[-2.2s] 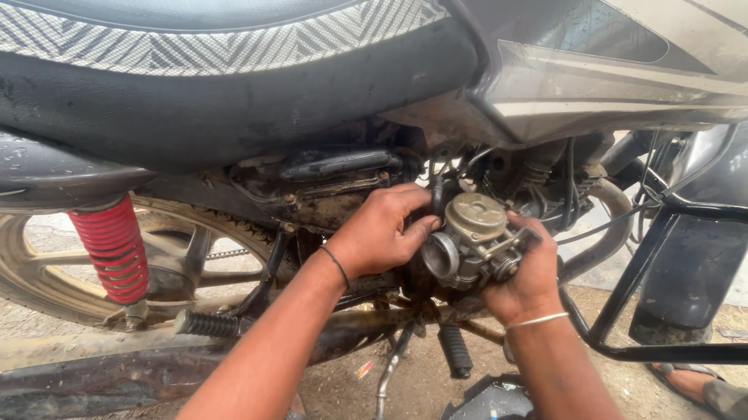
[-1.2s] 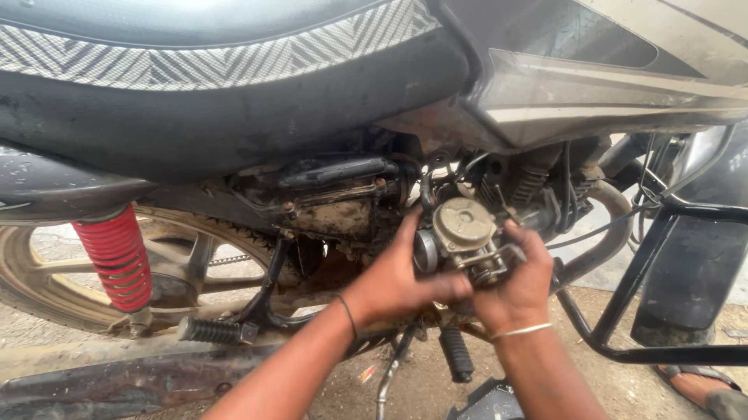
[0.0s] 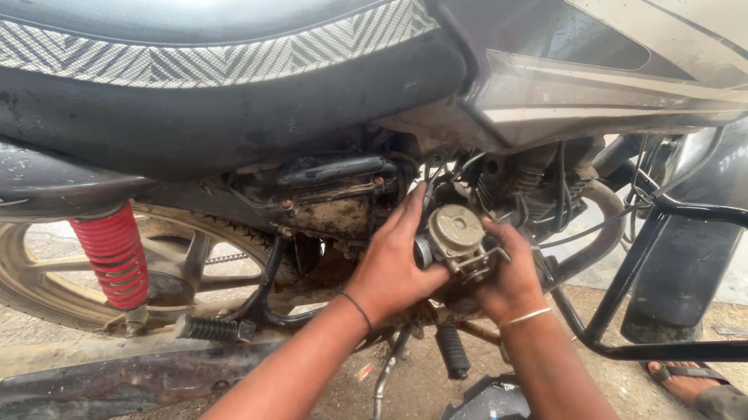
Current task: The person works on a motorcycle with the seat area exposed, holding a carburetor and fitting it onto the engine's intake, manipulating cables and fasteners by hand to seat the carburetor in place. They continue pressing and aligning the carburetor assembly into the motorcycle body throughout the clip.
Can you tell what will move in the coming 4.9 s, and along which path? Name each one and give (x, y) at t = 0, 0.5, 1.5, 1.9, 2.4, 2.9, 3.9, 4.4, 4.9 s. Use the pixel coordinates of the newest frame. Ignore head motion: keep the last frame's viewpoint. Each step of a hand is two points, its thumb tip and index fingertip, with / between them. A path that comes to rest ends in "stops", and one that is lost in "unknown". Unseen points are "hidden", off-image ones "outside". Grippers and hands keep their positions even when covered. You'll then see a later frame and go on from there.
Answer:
metal carburetor with round brass-colored cap: (456, 240) (453, 238) (477, 240) (438, 247) (439, 247) (429, 238) (434, 246) (437, 256) (437, 254)
left hand: (445, 264)/(419, 176) (441, 269)/(438, 175) (435, 257)/(420, 197) (460, 275)/(413, 227) (461, 266)/(418, 233) (461, 250)/(407, 232) (466, 252)/(398, 244) (460, 272)/(388, 244) (460, 275)/(388, 239)
right hand: (489, 221)/(462, 219) (488, 223)/(468, 223) (512, 216)/(499, 215) (484, 233)/(454, 236) (496, 186)/(490, 176) (553, 227)/(546, 237) (506, 223)/(493, 215) (551, 238)/(531, 217) (489, 204)/(478, 194)

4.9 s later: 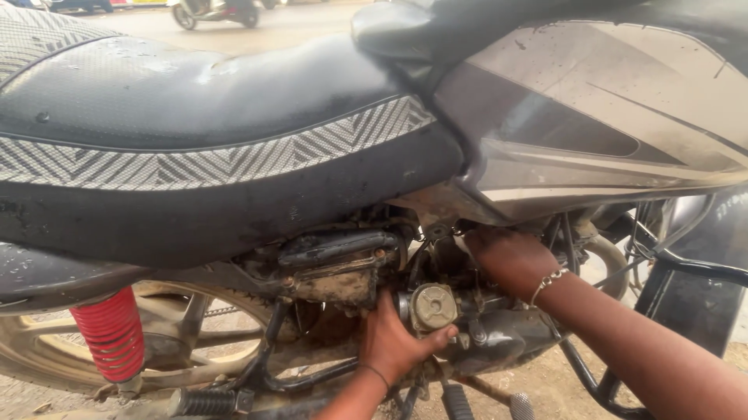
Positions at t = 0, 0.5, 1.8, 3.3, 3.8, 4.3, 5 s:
left hand: (457, 335)/(383, 291) (454, 334)/(386, 296) (453, 330)/(393, 287) (450, 331)/(399, 279) stops
right hand: (483, 256)/(472, 245) (475, 263)/(445, 255) (485, 270)/(453, 261) (471, 271)/(458, 265) (469, 251)/(459, 239) (479, 257)/(465, 260) (484, 269)/(466, 261)

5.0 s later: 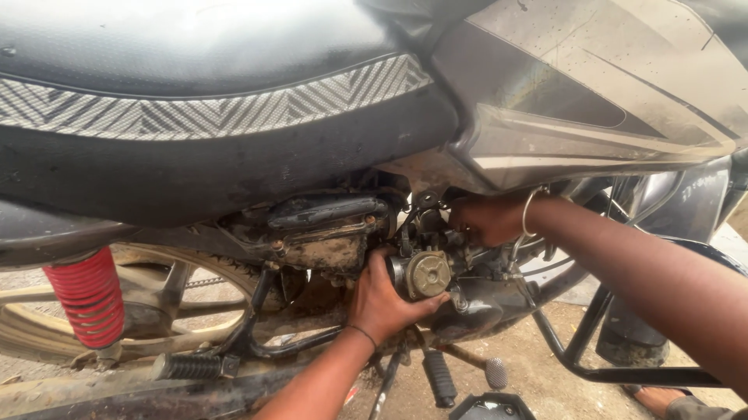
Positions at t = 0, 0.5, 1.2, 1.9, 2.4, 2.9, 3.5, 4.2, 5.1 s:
metal carburetor with round brass-colored cap: (425, 274) (429, 272) (428, 270) (430, 272) (431, 274) (431, 273) (440, 276) (447, 280) (451, 283)
left hand: (441, 303)/(389, 250) (443, 302)/(390, 250) (446, 298)/(391, 249) (446, 299)/(394, 248) (446, 305)/(401, 236) (447, 308)/(405, 238) (458, 309)/(411, 244) (458, 313)/(416, 243) (463, 313)/(419, 237)
right hand: (472, 244)/(455, 237) (455, 245)/(457, 237) (458, 241)/(454, 232) (459, 243)/(441, 231) (459, 244)/(441, 235) (460, 242)/(441, 228) (461, 245)/(437, 231) (457, 238)/(455, 224) (429, 230)/(457, 243)

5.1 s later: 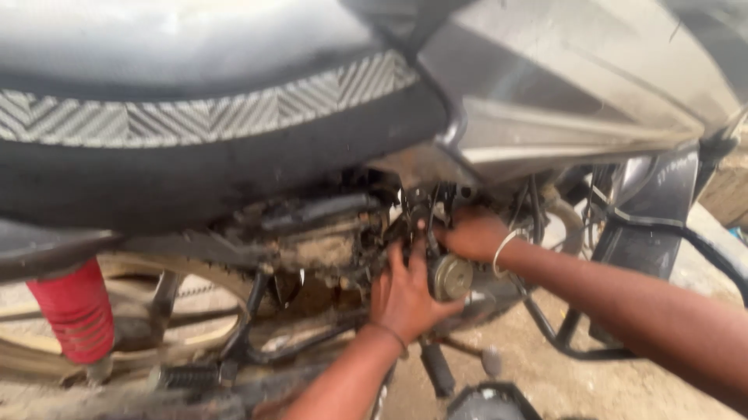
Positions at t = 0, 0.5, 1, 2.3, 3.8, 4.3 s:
metal carburetor with round brass-colored cap: (451, 278) (447, 281) (443, 285) (456, 293) (434, 294) (423, 289)
left hand: (465, 308)/(417, 233) (465, 309)/(410, 247) (459, 330)/(406, 246) (455, 248)/(463, 243) (451, 249)/(450, 242) (429, 228)/(434, 234)
right hand: (426, 225)/(455, 236) (441, 245)/(462, 235) (431, 258)/(464, 255) (493, 280)/(482, 280) (444, 283)/(482, 271) (436, 275)/(466, 260)

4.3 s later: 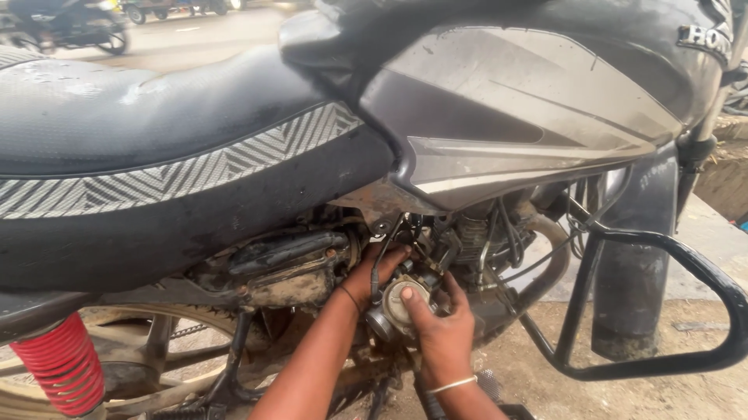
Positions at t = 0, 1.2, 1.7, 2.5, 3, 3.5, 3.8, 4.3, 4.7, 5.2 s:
metal carburetor with round brass-colored cap: (404, 306) (401, 306) (403, 302) (407, 298) (406, 295) (405, 288) (407, 280) (407, 278) (416, 287) (426, 291)
left hand: (408, 247)/(416, 252) (417, 254)/(418, 248) (413, 246)/(411, 240) (396, 238)/(408, 245) (390, 246)/(400, 261) (364, 280)/(392, 283) (360, 283)/(392, 278) (377, 265)/(399, 275) (391, 274)/(409, 288) (364, 278)/(369, 267)
right hand: (410, 292)/(445, 275) (403, 292)/(439, 266) (393, 314)/(448, 258) (381, 318)/(418, 268) (383, 318)/(425, 272) (370, 305)/(432, 274) (376, 289)/(436, 269) (412, 319)/(458, 265) (404, 343)/(439, 255) (420, 340)/(442, 254)

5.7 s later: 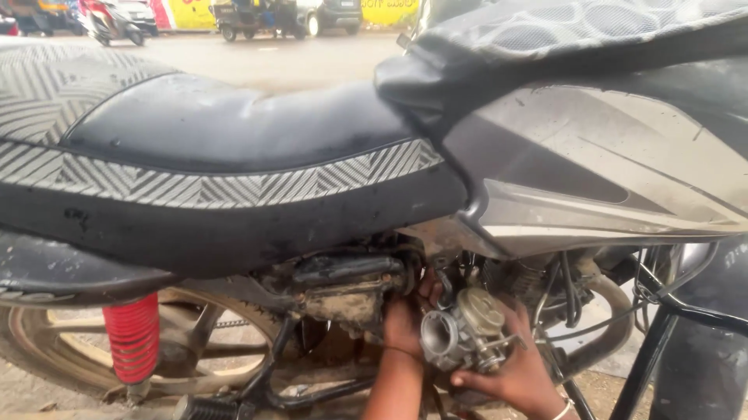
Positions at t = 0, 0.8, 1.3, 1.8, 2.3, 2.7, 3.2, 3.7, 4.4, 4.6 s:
metal carburetor with round brass-colored cap: (466, 333) (473, 337) (454, 305) (455, 293) (458, 299) (464, 294) (453, 296) (457, 299) (467, 290) (460, 287)
left hand: (401, 284)/(419, 267) (413, 266)/(433, 264) (412, 279)/(437, 278) (409, 279)/(433, 275) (415, 282)/(437, 281) (421, 281)/(443, 277) (417, 273)/(443, 273) (421, 269)/(453, 275) (414, 271)/(436, 266) (411, 277)/(435, 272)
right hand: (454, 381)/(487, 298) (463, 383)/(489, 298) (453, 344)/(476, 272) (443, 327)/(480, 269) (449, 315)/(486, 295) (453, 307)/(490, 295) (449, 311)/(481, 297) (450, 313)/(481, 299) (456, 306)/(497, 293) (445, 298)/(483, 293)

